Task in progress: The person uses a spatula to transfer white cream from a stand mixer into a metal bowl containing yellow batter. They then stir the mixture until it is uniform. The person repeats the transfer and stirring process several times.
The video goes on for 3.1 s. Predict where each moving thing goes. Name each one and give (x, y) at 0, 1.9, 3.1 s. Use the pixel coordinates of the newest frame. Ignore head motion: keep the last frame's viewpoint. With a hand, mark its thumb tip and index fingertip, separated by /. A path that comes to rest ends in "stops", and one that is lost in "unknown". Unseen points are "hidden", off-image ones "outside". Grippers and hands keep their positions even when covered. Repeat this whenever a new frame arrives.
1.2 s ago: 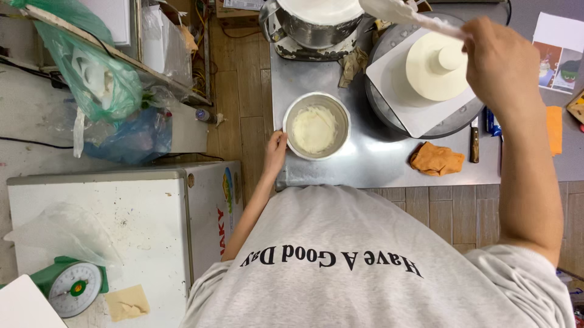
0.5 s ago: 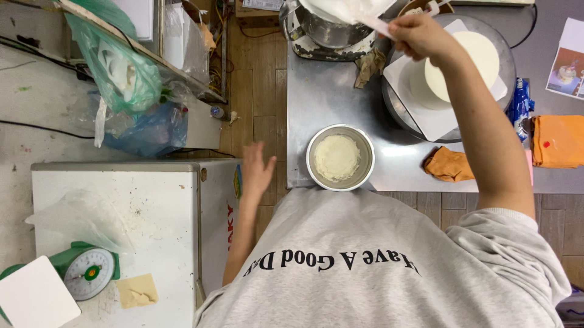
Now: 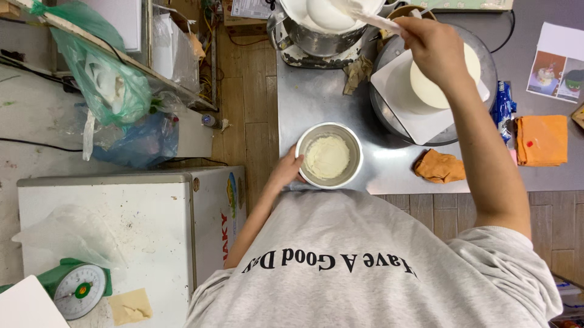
white spatula: (363, 16) (410, 33) (359, 31)
small metal bowl with yellow batter: (328, 156) (314, 127) (314, 127)
left hand: (303, 155)/(301, 143) (309, 187)/(292, 157) (311, 185)/(294, 155)
right hand: (407, 33)/(396, 22) (436, 43)/(427, 34) (391, 57)/(377, 43)

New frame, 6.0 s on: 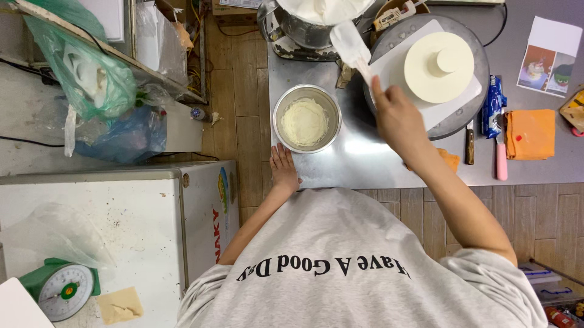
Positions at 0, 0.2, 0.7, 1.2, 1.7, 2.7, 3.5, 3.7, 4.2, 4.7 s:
white spatula: (360, 62) (355, 58) (360, 73) (379, 2) (348, 33) (369, 38) (407, 77) (387, 32) (349, 18) (365, 9)
right hand: (384, 105)/(377, 78) (382, 86)/(375, 78) (384, 92)/(380, 92) outside (376, 43)/(368, 44) (380, 68)/(371, 68) (416, 113)/(410, 106) (426, 58)/(421, 55) (368, 26)/(362, 30) (396, 29)/(388, 17)

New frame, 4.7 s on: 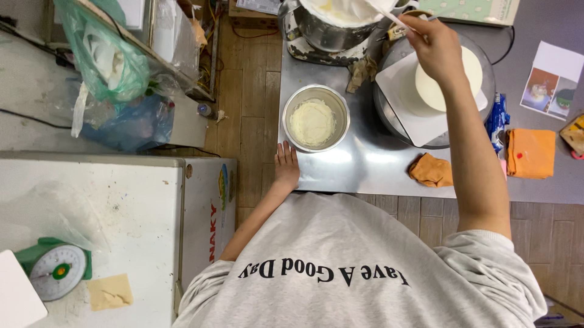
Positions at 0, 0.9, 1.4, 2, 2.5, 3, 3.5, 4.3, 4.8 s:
white spatula: (381, 11) (376, 48) (366, 97) (434, 52) (405, 34) (378, 18) (361, 23) (401, 61) (391, 80)
left hand: (293, 173)/(291, 146) (295, 185)/(290, 146) (296, 183)/(291, 145) (297, 184)/(292, 145) (295, 179)/(292, 145) (296, 182)/(290, 147) stops
right hand: (409, 34)/(403, 21) (394, 78)/(390, 64) (378, 126)/(377, 110) (446, 77)/(444, 59) unknown

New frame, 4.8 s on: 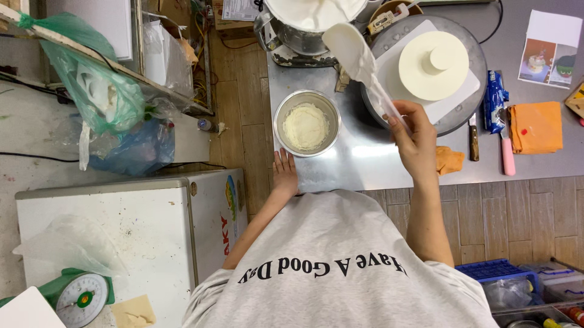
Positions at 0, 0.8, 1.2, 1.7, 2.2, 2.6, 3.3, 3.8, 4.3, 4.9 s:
white spatula: (370, 80) (392, 55) (401, 69) (370, 42) (345, 26) (324, 45) (350, 42) (355, 27) (319, 8) (337, 22)
left hand: (298, 192)/(288, 154) (279, 134)/(269, 116) unknown
right hand: (390, 117)/(393, 105) (409, 93)/(408, 80) (415, 106)/(415, 90) (407, 83)/(399, 62) (377, 38)/(366, 29) (356, 60)/(346, 54) (380, 82)/(365, 57) (406, 53)/(390, 38) (333, 16)/(324, 13) (363, 47)/(351, 28)

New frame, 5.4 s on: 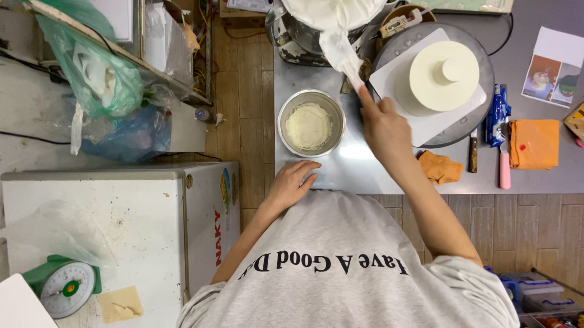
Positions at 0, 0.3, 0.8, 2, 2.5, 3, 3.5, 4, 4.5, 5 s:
white spatula: (349, 67) (369, 49) (372, 96) (387, 9) (331, 29) (355, 37) (407, 46) (350, 50) (336, 60) (292, 25)
left hand: (315, 176)/(318, 166) (318, 179)/(321, 170) (315, 183)/(319, 174) (320, 188)/(321, 177) (321, 188)/(322, 176) (320, 190)/(321, 178) (322, 193)/(325, 183) (325, 196)/(326, 186) (331, 202)/(334, 192) (325, 202)/(324, 191)
right hand: (367, 112)/(364, 88) (382, 84)/(374, 75) (381, 128)/(374, 126) (440, 9)/(430, 8) (350, 41)/(361, 46) (379, 43)/(395, 70) (439, 63)/(438, 79) (360, 87)/(363, 58) (362, 98)/(359, 75) (317, 59)/(310, 40)

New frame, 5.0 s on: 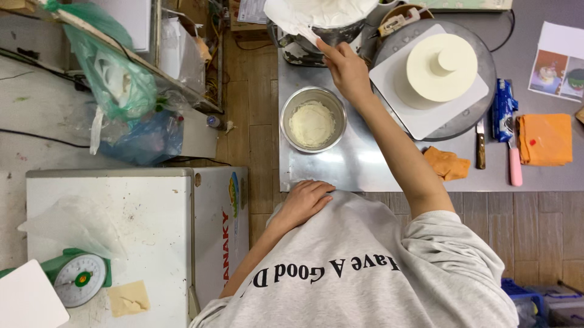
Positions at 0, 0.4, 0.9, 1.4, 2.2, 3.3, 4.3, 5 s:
white spatula: (302, 30) (297, 55) (415, 8) (374, 24) (354, 38) (349, 72) (318, 34) (365, 63)
left hand: (331, 200)/(332, 189) (331, 197)/(331, 187) (336, 193)/(339, 183) (336, 191)/(337, 181) (327, 189)/(329, 179) (323, 190)/(326, 181) (327, 186)/(329, 177) (324, 190)/(328, 181)
right hand: (325, 62)/(318, 44) (324, 64)/(318, 53) (451, 0)/outside (398, 20)/(401, 17) (371, 47)/(377, 72) (358, 110)/(362, 88) (338, 58)/(337, 34) (396, 110)/(388, 87)

